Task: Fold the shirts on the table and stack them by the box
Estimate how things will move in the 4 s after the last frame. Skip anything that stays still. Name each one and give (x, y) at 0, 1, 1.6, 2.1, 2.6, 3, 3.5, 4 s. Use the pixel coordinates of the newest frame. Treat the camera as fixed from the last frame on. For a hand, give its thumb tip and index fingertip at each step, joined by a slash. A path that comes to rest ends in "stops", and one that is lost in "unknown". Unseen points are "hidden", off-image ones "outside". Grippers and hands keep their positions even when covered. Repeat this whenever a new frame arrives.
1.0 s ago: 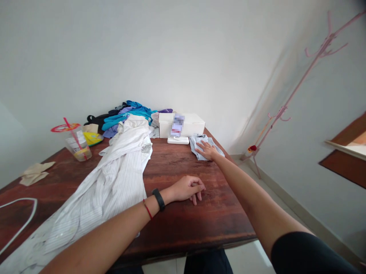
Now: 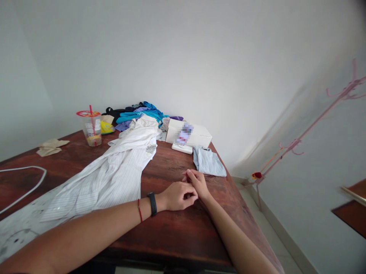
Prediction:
white pinstriped button-up shirt: (116, 171) (116, 171) (116, 171) (121, 171) (131, 172) (181, 255) (176, 210) (183, 214)
left hand: (197, 198)/(196, 202) (192, 193)/(194, 194) (177, 178)/(178, 179) (128, 162)/(119, 150) (137, 131)/(136, 130) (195, 218)/(198, 194) (146, 214)/(147, 200) (168, 188)/(166, 178)
right hand: (187, 170)/(183, 177) (189, 173)/(188, 181) (194, 169)/(191, 177) (192, 170)/(190, 178) (190, 171)/(190, 177) (197, 170)/(182, 177) (194, 176)/(191, 175) (196, 172)/(193, 175)

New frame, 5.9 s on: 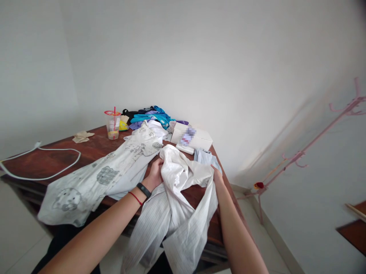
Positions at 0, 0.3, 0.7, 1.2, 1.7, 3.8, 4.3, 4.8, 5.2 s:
white pinstriped button-up shirt: (178, 199) (178, 204) (165, 178) (169, 196) (167, 200) (109, 167) (123, 173) (155, 211) (180, 225)

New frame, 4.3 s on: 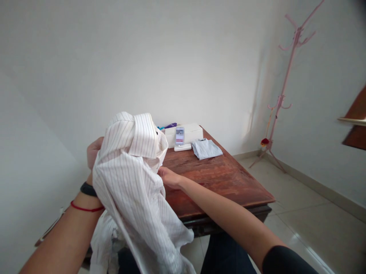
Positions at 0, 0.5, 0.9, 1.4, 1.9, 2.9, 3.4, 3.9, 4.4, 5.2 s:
white pinstriped button-up shirt: (137, 194) (173, 208) (195, 208) (195, 204) (195, 205) (193, 199) (194, 201) (195, 203) (195, 203) (190, 206)
right hand: (150, 184)/(145, 173) (212, 156)/(212, 157) (243, 157)/(237, 154) (227, 153)/(229, 155) (226, 166)/(232, 169) (222, 159)/(223, 156) (224, 173)/(223, 173) (255, 181)/(260, 174) (255, 174)/(261, 179) (205, 164)/(206, 165)

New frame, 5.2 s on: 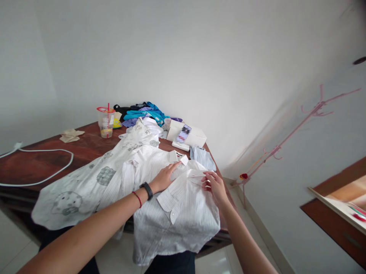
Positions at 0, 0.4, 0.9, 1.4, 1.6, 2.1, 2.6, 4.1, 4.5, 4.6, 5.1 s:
white pinstriped button-up shirt: (170, 207) (171, 206) (172, 202) (171, 199) (171, 200) (168, 192) (172, 199) (169, 196) (169, 200) (168, 200) (169, 203)
left hand: (178, 177)/(182, 163) (187, 185)/(188, 177) (174, 181)/(171, 184) (159, 155)/(157, 164) (152, 173)/(151, 176) (153, 230)/(160, 235) (182, 193)/(184, 199) (196, 185)/(190, 186) (195, 183)/(192, 188) (195, 183)/(192, 187) (193, 182)/(195, 188)
right hand: (205, 174)/(203, 175) (196, 193)/(192, 195) (198, 193)/(193, 194) (195, 196)/(191, 187) (194, 195)/(191, 190) (197, 194)/(197, 186) (216, 185)/(210, 181) (216, 183)/(209, 178) (217, 183)/(211, 178) (217, 183)/(212, 179) (216, 182)/(208, 179)

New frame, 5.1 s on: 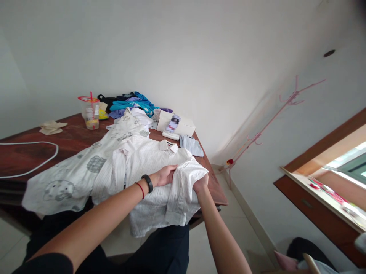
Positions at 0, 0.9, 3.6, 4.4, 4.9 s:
left hand: (181, 165)/(182, 170) (185, 176)/(184, 170) (137, 148)/(137, 145) (131, 145)/(132, 140) (134, 142)/(134, 136)

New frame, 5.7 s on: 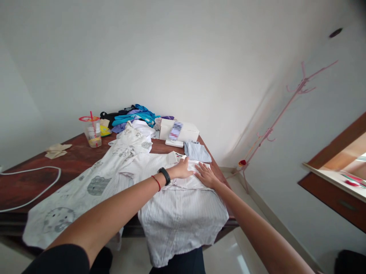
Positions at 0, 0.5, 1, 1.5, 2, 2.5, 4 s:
left hand: (193, 173)/(190, 160) (180, 183)/(177, 168) (179, 183)/(181, 170) (181, 189)/(181, 176) (119, 195)/(121, 185) (126, 186)/(124, 179) (167, 157)/(161, 167)
right hand: (195, 174)/(195, 166) (187, 173)/(187, 169) (182, 173)/(181, 169) (185, 171)/(185, 168) (191, 165)/(190, 167) (194, 165)/(191, 165) (191, 165)/(188, 166)

